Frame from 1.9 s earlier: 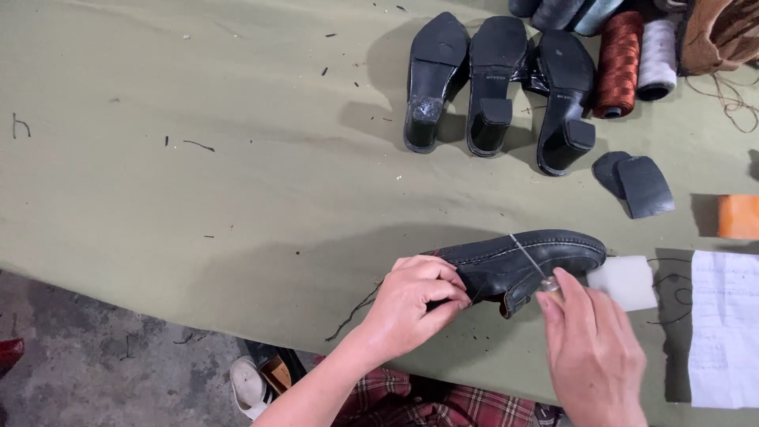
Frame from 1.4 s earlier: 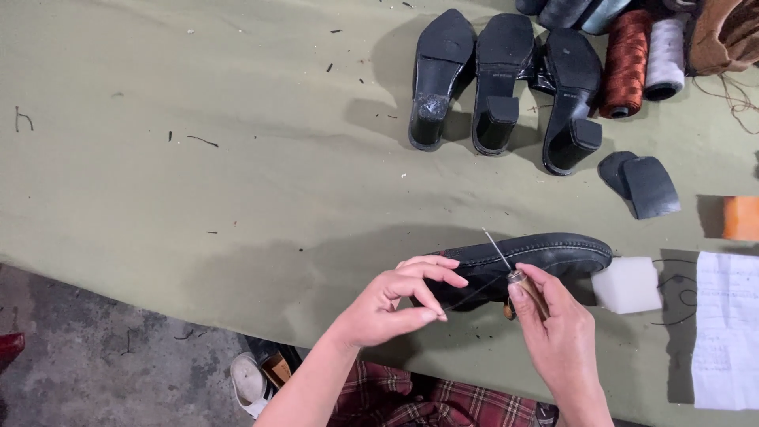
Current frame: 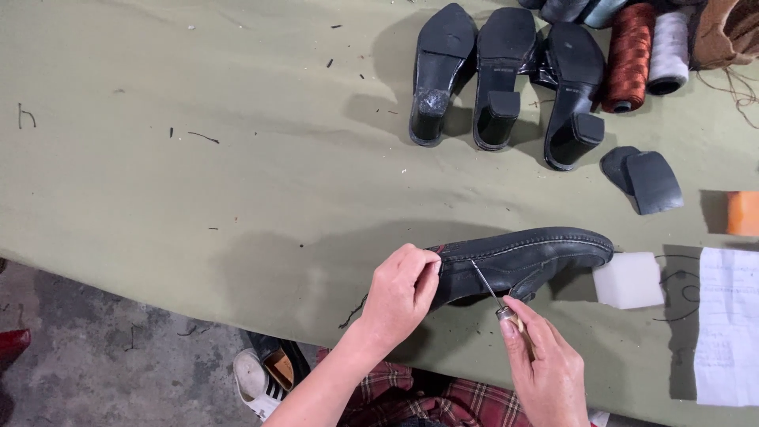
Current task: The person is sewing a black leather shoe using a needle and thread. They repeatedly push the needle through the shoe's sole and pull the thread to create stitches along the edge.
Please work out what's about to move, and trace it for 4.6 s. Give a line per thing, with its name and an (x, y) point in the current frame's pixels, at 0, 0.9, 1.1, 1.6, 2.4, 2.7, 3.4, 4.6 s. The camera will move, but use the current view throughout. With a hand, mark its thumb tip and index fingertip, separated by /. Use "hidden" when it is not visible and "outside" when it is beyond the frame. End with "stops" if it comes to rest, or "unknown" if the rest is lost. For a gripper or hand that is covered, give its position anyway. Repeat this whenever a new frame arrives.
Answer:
wooden-handled sewing awl: (505, 313) (496, 316) (496, 316) (496, 315) (484, 317) (482, 317) (493, 305) (503, 308)
black sewing thread: (356, 310) (410, 256) (408, 256) (403, 257) hidden hidden hidden (446, 281)
left hand: (427, 263)/(435, 269) (400, 237)/(404, 247) (392, 233)/(394, 240) (377, 227)/(381, 230) (436, 277)/(432, 254) (423, 277)/(428, 273) (431, 270)/(431, 278) (435, 287)/(434, 293)
right hand: (507, 328)/(506, 302) (498, 332)/(497, 303) (497, 333)/(496, 305) (496, 331)/(494, 307) (482, 334)/(481, 311) (482, 333)/(481, 310) (494, 320)/(491, 296) (505, 323)/(503, 298)

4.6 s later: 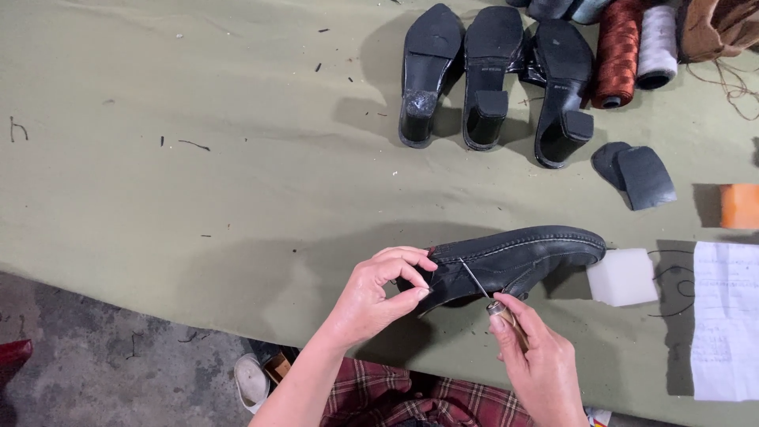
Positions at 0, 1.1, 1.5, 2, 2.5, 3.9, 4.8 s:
wooden-handled sewing awl: (496, 308) (495, 312) (493, 311) (501, 310) (508, 306) (495, 236) (487, 222)
black sewing thread: (436, 282) hidden hidden (354, 310) stops
left hand: (424, 289)/(423, 295) (431, 284)/(428, 293) (432, 273)/(436, 283) (453, 299)/(443, 258) (453, 291)/(441, 261) (454, 296)/(441, 265) (453, 298)/(442, 270)
right hand: (497, 324)/(495, 298) (496, 325)/(490, 306) (491, 330)/(497, 303) (497, 328)/(504, 298) (520, 329)/(520, 297) (454, 216)/(480, 231) (451, 199)/(476, 229)

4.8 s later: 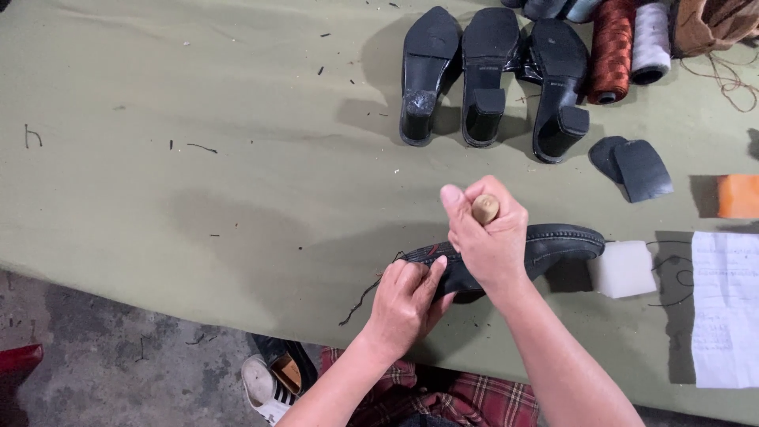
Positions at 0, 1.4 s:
wooden-handled sewing awl: (484, 211) (490, 232)
right hand: (449, 191)/(473, 219) (457, 205)/(475, 235)

